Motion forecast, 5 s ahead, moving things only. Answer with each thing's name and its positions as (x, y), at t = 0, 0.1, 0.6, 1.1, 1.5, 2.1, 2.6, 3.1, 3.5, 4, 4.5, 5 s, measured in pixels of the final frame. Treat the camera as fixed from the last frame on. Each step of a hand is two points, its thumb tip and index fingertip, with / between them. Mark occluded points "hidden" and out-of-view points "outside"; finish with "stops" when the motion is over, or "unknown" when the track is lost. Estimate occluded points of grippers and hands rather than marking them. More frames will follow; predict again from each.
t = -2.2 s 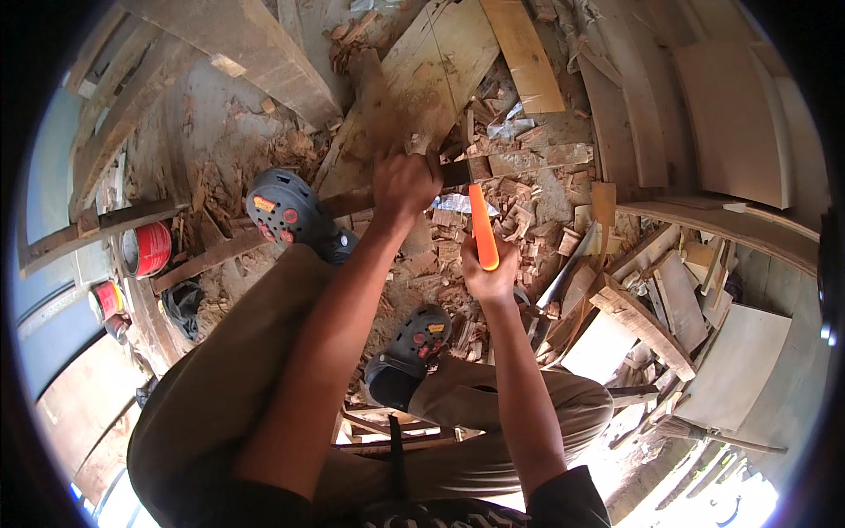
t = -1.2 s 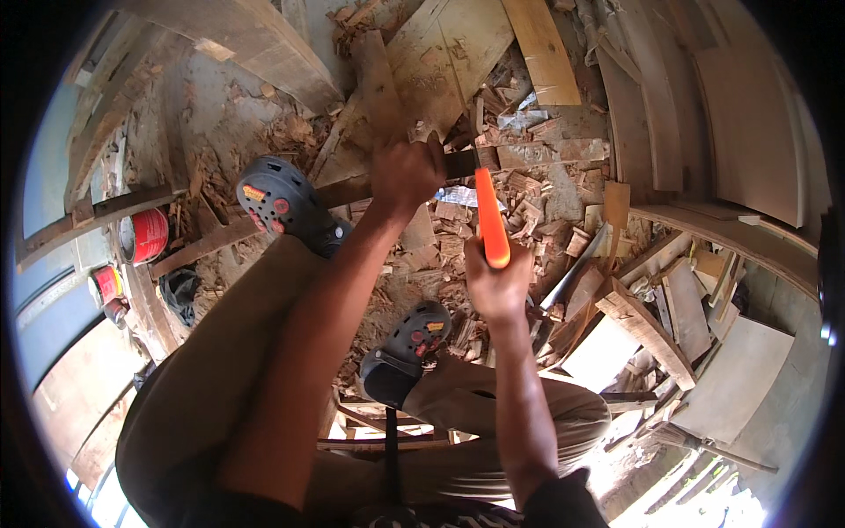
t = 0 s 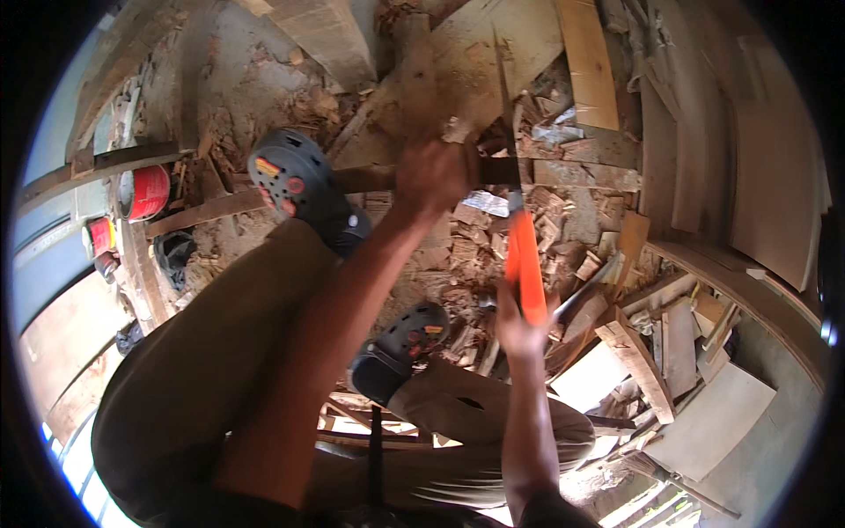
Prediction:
hand saw with orange handle: (516, 205) (506, 252) (505, 336) (512, 269) (520, 300) (503, 240) (503, 180) (505, 163) (514, 317) (507, 196) (502, 181) (507, 263)
long weathered wooden plank: (370, 178) (365, 175) (355, 183) (369, 179) (367, 179) (365, 176) (360, 177) (366, 174) (367, 177) (362, 176) (364, 172) (356, 165)
left hand: (470, 142)/(455, 157) (459, 136)/(445, 156) (451, 143)/(441, 161) (458, 124)/(451, 131) (471, 137)/(454, 152) (460, 141)/(443, 165) (460, 136)/(447, 156) (468, 128)/(449, 148) (469, 122)/(450, 146) (450, 127)/(440, 152) (454, 122)/(439, 151) (443, 105)/(433, 129)
right hand: (501, 303)/(503, 309) (488, 314)/(490, 316) (494, 409)/(502, 378) (498, 346)/(501, 329) (500, 364)/(501, 374) (484, 312)/(492, 311) (480, 247)/(482, 251) (480, 230)/(491, 223) (499, 372)/(507, 358) (492, 283)/(495, 289) (475, 259)/(482, 261) (487, 323)/(494, 323)

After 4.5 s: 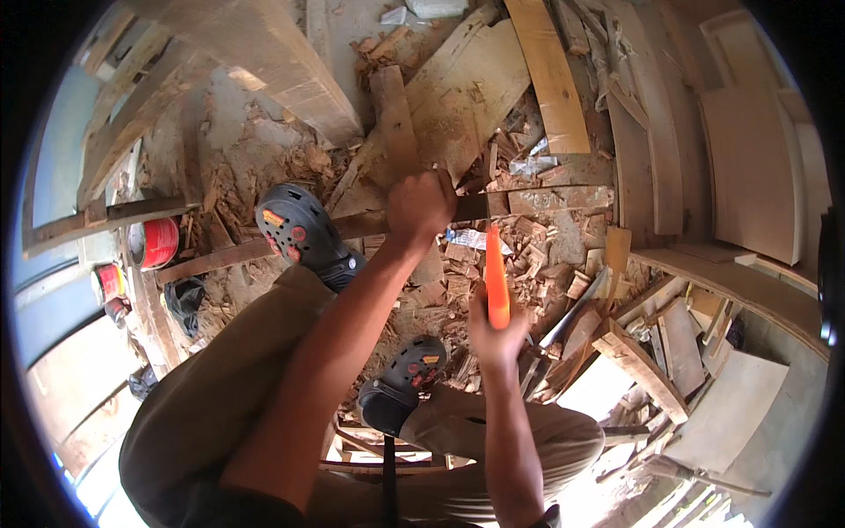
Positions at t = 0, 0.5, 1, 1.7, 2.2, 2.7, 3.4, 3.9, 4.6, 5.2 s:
hand saw with orange handle: (492, 224) (502, 299) (487, 225) (504, 305) (499, 204) (502, 333) (498, 269) (500, 328) (484, 323) (458, 184)
long weathered wooden plank: (367, 223) (359, 217) (359, 216) (346, 221) (369, 208) (358, 215) (358, 213) (359, 228) (336, 210) (336, 218)
left hand: (445, 173)/(434, 200) (434, 158)/(427, 180) (435, 170)/(428, 189) (421, 159)/(415, 181) (449, 155)/(442, 176) (432, 165)/(428, 185) (436, 159)/(428, 182) (431, 153)/(417, 172) (415, 140)/(396, 157) (422, 144)/(406, 162)
right hand: (472, 298)/(479, 298) (487, 355)/(494, 355) (479, 311)/(484, 318) (495, 356)/(494, 347) (483, 281)/(489, 291) (499, 380)/(500, 377) (494, 338)/(495, 337) (483, 374)/(490, 356) (487, 351)/(498, 322) (464, 284)/(475, 274)

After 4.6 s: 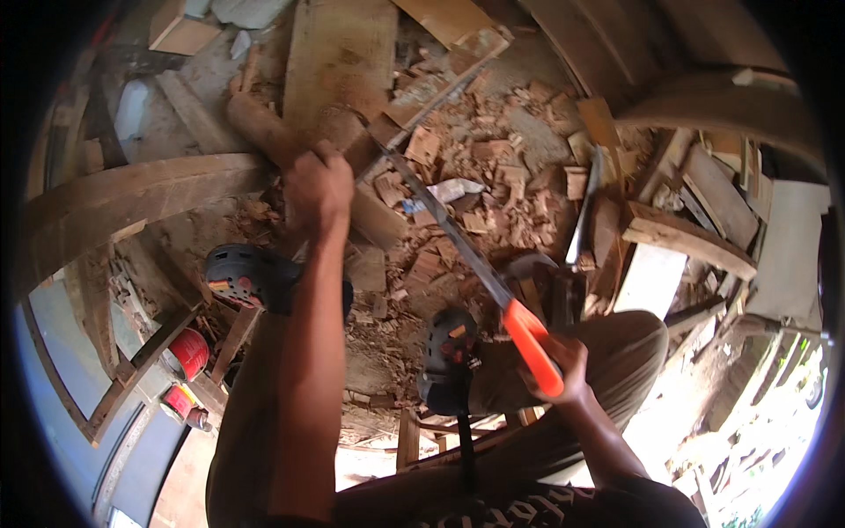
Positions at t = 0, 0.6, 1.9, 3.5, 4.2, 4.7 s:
hand saw with orange handle: (486, 275) (385, 150) (490, 188) (500, 231) (439, 149) (479, 219)
long weathered wooden plank: (293, 244) (297, 251) (326, 234) (328, 240) (338, 235) (328, 239)
left hand: (319, 139)/(319, 161) (328, 137)/(330, 159) (393, 154)/(370, 153) (407, 158)/(384, 160) (394, 158)/(392, 171) (379, 159)/(380, 170)
right hand: (500, 305)/(501, 266) (447, 244)/(456, 227) (520, 280)/(521, 279) (527, 307)/(524, 298) (466, 226)/(475, 234) (510, 280)/(507, 280)

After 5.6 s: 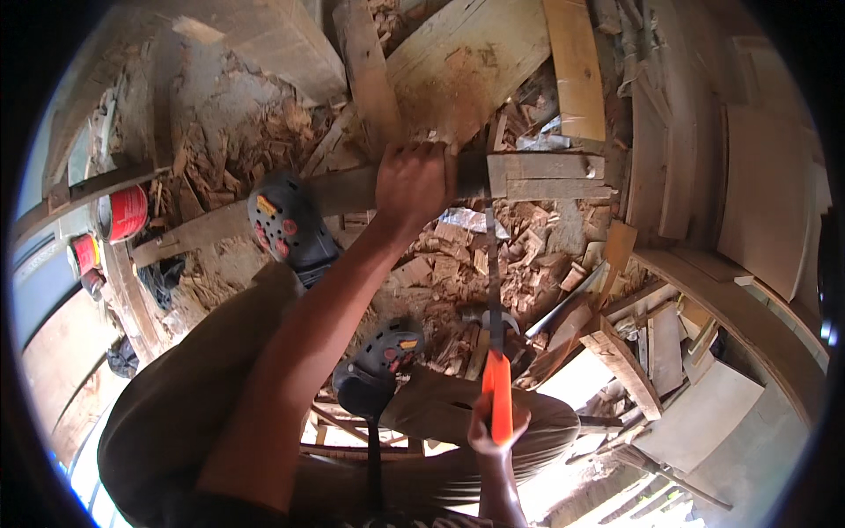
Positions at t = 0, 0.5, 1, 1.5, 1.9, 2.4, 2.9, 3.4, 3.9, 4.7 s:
hand saw with orange handle: (495, 317) (493, 233) (487, 242) (516, 240) (547, 249) (510, 265) (512, 313) (536, 332) (519, 234) (518, 296)
long weathered wooden plank: (346, 190) (346, 192) (316, 185) (348, 203) (358, 206) (347, 215) (346, 222) (350, 221) (356, 218) (352, 228)
left hand: (445, 171)/(438, 174) (452, 149)/(440, 153) (444, 173)/(436, 132) (457, 197)/(453, 158) (483, 206)/(463, 178) (479, 199)/(459, 184) (468, 187)/(441, 204) (465, 175)/(447, 201) (471, 179)/(452, 203) (466, 185)/(448, 206)
right hand: (480, 397)/(479, 397) (473, 301)/(478, 299) (464, 282)/(467, 272) (506, 323)/(502, 326) (528, 342)/(527, 337) (509, 344)/(508, 343) (505, 366)/(506, 362) (529, 406)/(524, 409) (518, 337)/(514, 347) (511, 373)/(516, 357)

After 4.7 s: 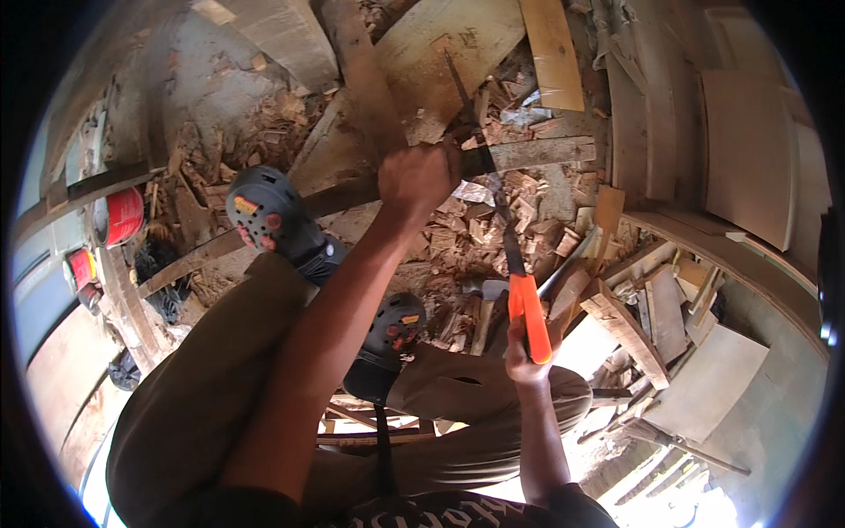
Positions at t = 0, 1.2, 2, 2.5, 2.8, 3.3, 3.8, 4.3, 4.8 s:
hand saw with orange handle: (512, 251) (493, 172) (477, 148) (487, 200) (505, 310) (516, 235) (438, 501) stops
long weathered wooden plank: (343, 197) (337, 162) (329, 161) (320, 166) (298, 157) (114, 116) hidden hidden hidden
left hand: (450, 144)/(434, 168) (433, 104)/(418, 119) (423, 101)/(410, 120) (427, 87)/(411, 101) (442, 131)/(431, 81) unknown
right hand: (515, 324)/(518, 307) (480, 258)/(484, 275) (467, 224)/(471, 227) (469, 261)/(471, 261) (482, 366)/(485, 364) (452, 286)/(485, 262) (146, 439)/(121, 364) unknown

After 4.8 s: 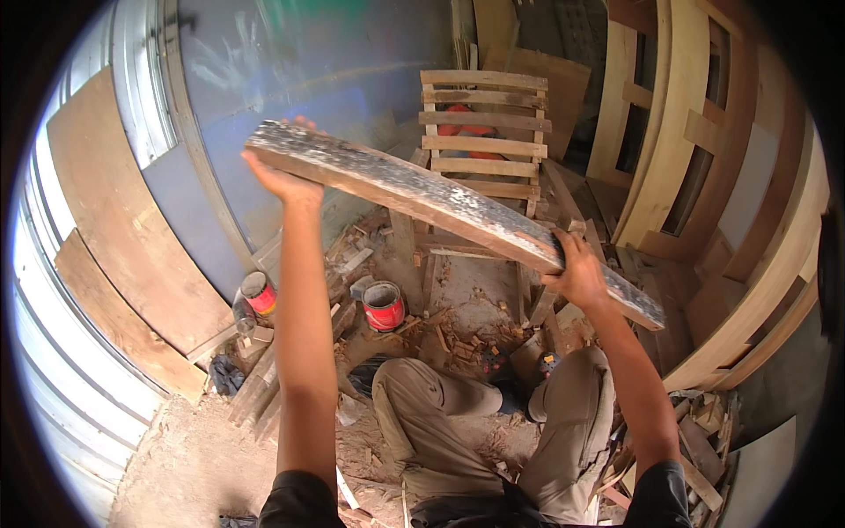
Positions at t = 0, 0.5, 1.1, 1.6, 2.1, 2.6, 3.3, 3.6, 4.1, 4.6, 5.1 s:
long weathered wooden plank: (442, 205) (613, 303) (668, 357) (664, 333) (603, 273) (580, 263) (503, 239) (497, 237) (496, 237) (499, 237) (504, 240)
left hand: (244, 154)/(281, 122) (410, 271)/(413, 277) (450, 263)/(452, 267) (448, 233)/(454, 240) (429, 225)/(432, 226) (365, 227)/(375, 233) (403, 226)/(408, 230) (414, 223)/(410, 230) (408, 226)/(404, 232) (413, 222)/(411, 230) (405, 227)/(404, 233)
right hand: (546, 277)/(556, 229) (663, 350)/(674, 314) (678, 395)/(697, 369) (660, 362)/(685, 345) (617, 302)/(634, 285) (615, 302)/(629, 282) (571, 261)/(568, 236) (553, 256)/(550, 232) stops

